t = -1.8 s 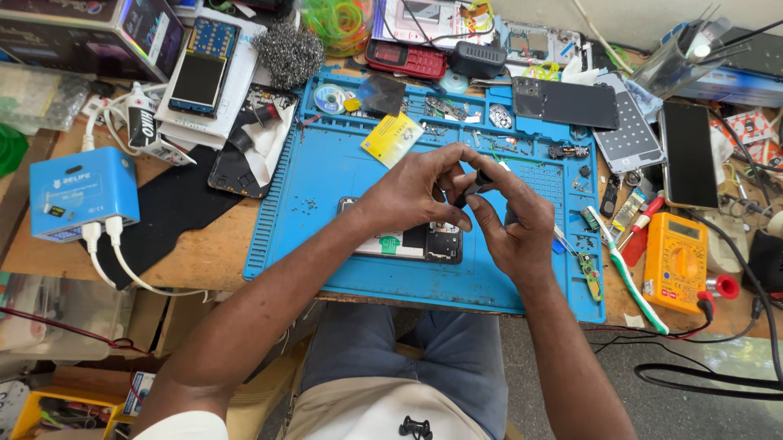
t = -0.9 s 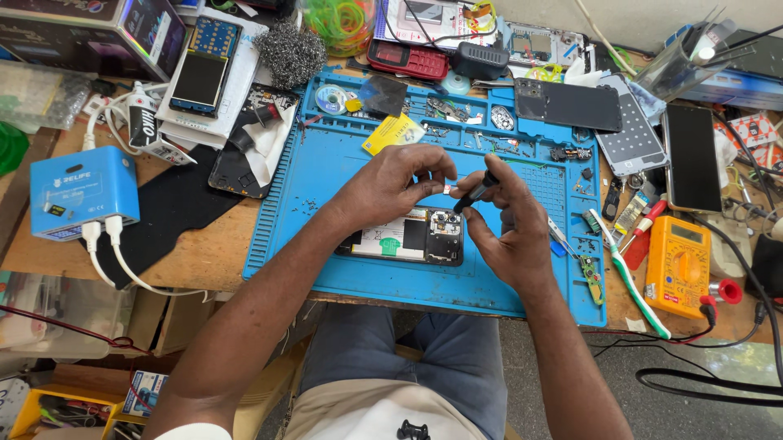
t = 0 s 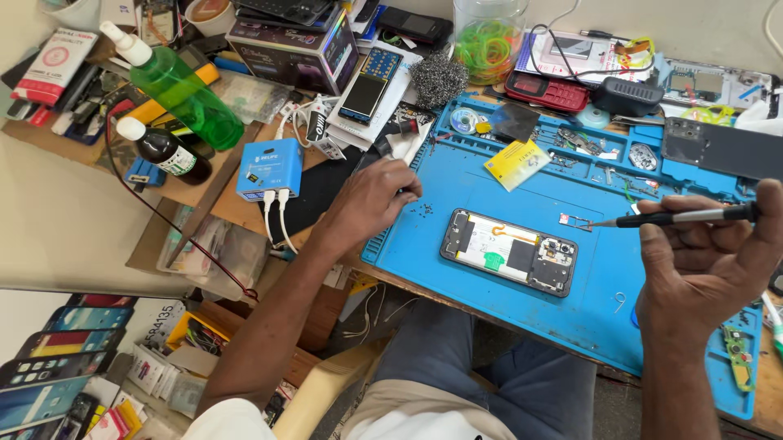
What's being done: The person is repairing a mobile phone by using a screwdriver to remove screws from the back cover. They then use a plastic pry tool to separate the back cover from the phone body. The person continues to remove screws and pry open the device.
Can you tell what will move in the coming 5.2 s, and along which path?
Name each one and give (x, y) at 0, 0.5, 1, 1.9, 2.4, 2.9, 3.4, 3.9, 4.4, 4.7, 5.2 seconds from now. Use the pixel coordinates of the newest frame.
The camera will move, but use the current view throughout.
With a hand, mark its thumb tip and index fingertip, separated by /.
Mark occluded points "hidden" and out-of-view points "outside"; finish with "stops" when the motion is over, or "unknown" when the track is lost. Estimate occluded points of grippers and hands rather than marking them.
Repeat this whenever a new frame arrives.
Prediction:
opened black smartphone body: (508, 252) (508, 252) (484, 278) (441, 225) (473, 256) (532, 288) (547, 287) (561, 274) (568, 275) (571, 273) (585, 278)
black and silver precision screwdriver: (685, 216) (678, 289) (681, 336) (745, 370) stops
blue plastic pry pick: (636, 317) (636, 317) (636, 317) (575, 328) (541, 316) (612, 305) (606, 292) (613, 274) (608, 266) (607, 266) (633, 262)
left hand: (413, 200)/(412, 194) (400, 225)/(410, 206) (472, 320)/(501, 258) (395, 208)/(438, 170) (427, 217)/(446, 205) (540, 326)/(535, 303) (563, 320)/(556, 295) (589, 312)/(578, 291) (605, 318)/(589, 290) (612, 315)/(588, 287) (638, 320)/(605, 284)
right hand: (650, 243)/(761, 209) (680, 270)/(773, 226) (661, 355)/(673, 325) (572, 360)/(584, 335) (531, 357)/(539, 337) (613, 360)/(637, 336) (618, 341)/(633, 317) (626, 321)/(647, 294) (625, 311)/(643, 290) (627, 310)/(643, 292) (649, 304)/(666, 286)

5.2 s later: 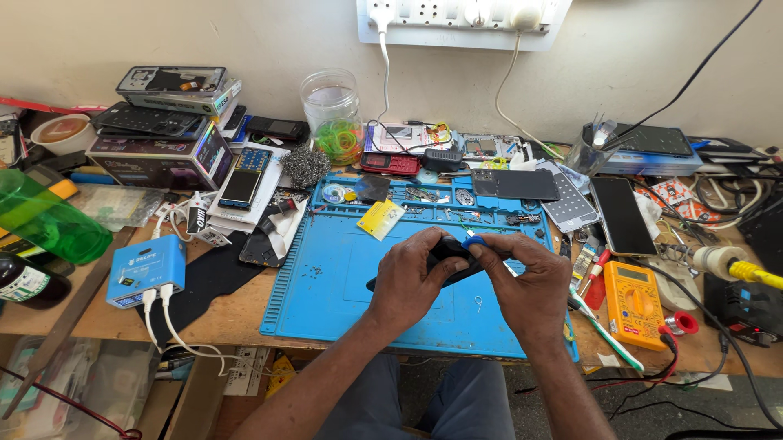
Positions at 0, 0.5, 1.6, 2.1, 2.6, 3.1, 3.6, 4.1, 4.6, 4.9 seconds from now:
opened black smartphone body: (447, 258) (450, 258) (463, 285) (456, 276) (464, 279) (371, 291) (371, 288) (368, 288) (366, 294) (413, 302)
blue plastic pry pick: (473, 242) (471, 246) (522, 260) (491, 275) (499, 278) (475, 297) (471, 292) (469, 288) (454, 292) (452, 296)
left hand: (471, 260)/(450, 249) (473, 262)/(454, 252) (487, 297)/(467, 280) (483, 291)/(461, 278) (492, 291)/(467, 279) (453, 301)/(443, 294) (452, 303)/(442, 294) (451, 304)/(440, 295) (447, 305)/(443, 294) (397, 302)/(393, 286)
right hand: (474, 250)/(478, 236) (476, 253)/(480, 241) (519, 264)/(528, 255) (494, 282)/(501, 272) (501, 286)/(509, 275) (471, 302)/(478, 295) (470, 297)/(477, 291) (468, 295)/(475, 288) (460, 296)/(459, 289) (458, 299)/(457, 293)

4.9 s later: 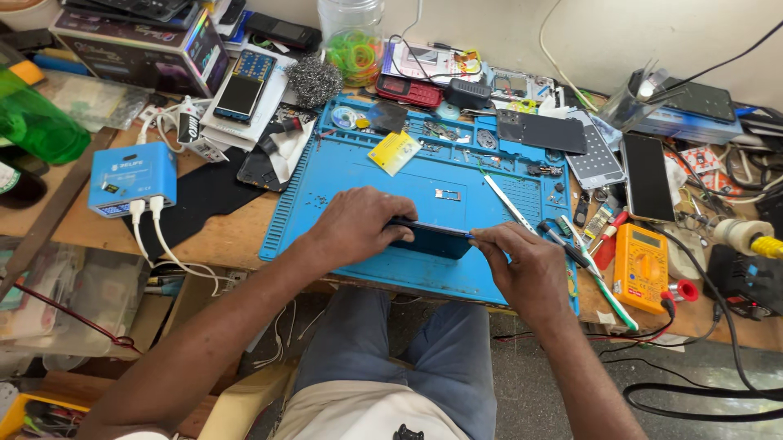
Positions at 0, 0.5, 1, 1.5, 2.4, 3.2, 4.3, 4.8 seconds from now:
opened black smartphone body: (428, 238) (403, 232) (368, 224) (335, 218) (415, 250) (429, 246) (408, 227) (432, 222)
blue plastic pry pick: (471, 236) (413, 222) (379, 220) (309, 213) (459, 243) (452, 241) (442, 227) (455, 225)
left hand: (412, 237)/(409, 220) (395, 231)/(391, 220) (365, 226)/(367, 215) (349, 224)/(346, 224) (442, 261)/(435, 232) (444, 258)/(443, 230) (434, 238)/(422, 208) (464, 239)/(450, 211)
right hand: (477, 240)/(477, 233) (422, 231)/(416, 225) (388, 224)/(384, 220) (325, 218)/(316, 212) (453, 248)/(461, 237) (457, 249)/(458, 236) (454, 240)/(450, 220) (469, 240)/(464, 217)

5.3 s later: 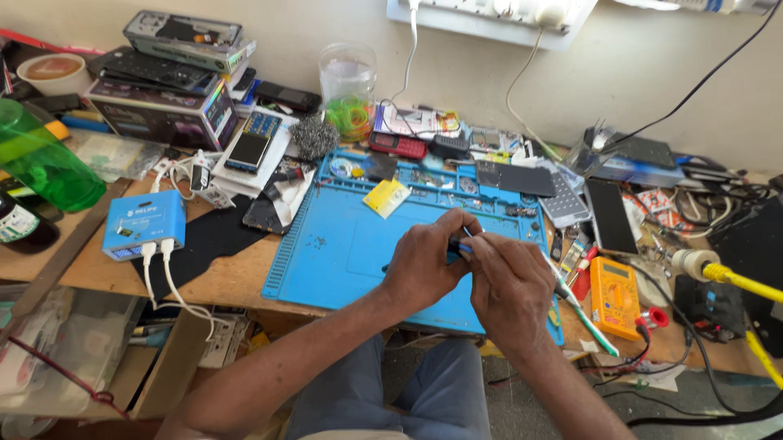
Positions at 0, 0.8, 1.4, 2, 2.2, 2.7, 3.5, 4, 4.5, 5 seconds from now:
opened black smartphone body: (450, 249) (435, 267) (434, 270) (431, 275) (429, 273) (415, 263) (372, 252) (348, 247) (406, 268) (399, 250)
blue plastic pry pick: (464, 247) (479, 278) (477, 270) (474, 274) (470, 269) (451, 256) (386, 245) (346, 238) (296, 242) (424, 245)
left hand: (480, 256)/(474, 229) (434, 274)/(434, 251) (437, 278)/(440, 258) (435, 279)/(436, 267) (429, 273)/(433, 266) (401, 258)/(402, 245) (368, 254)/(371, 234) (353, 255)/(357, 243) (339, 251)/(347, 241) (396, 250)/(397, 232)
right hand: (472, 251)/(471, 237) (469, 283)/(473, 274) (465, 274)/(471, 266) (466, 277)/(469, 271) (462, 273)/(467, 264) (452, 265)/(453, 254) (393, 255)/(394, 242) (363, 247)/(360, 235) (323, 259)/(309, 241) (423, 250)/(424, 240)

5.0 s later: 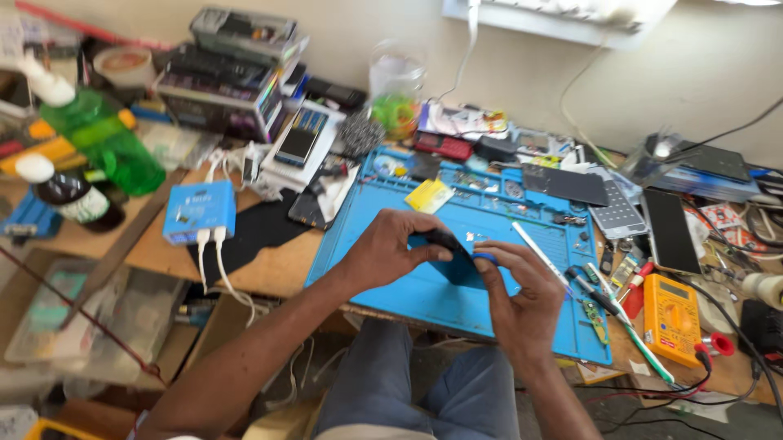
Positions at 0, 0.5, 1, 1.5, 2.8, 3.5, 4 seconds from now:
opened black smartphone body: (453, 258) (499, 278) (508, 282) (467, 304) (450, 277) (449, 273) (447, 271)
blue plastic pry pick: (485, 257) (539, 275) (534, 278) hidden (560, 283) stops
black plastic phone frame: hidden hidden hidden hidden (452, 268) (462, 257) (454, 243)
left hand: (449, 258)/(451, 239) (512, 290)/(510, 257) (533, 296)/(528, 264) (454, 308)/(464, 288) (403, 285)/(429, 248) (413, 289)/(426, 217) (408, 250)/(406, 193)
right hand: (479, 260)/(482, 251) (531, 277)/(537, 267) (539, 287)/(541, 271) (554, 295)/(558, 275) (483, 314)/(473, 249) (492, 303)/(486, 233) (479, 279)/(484, 232)

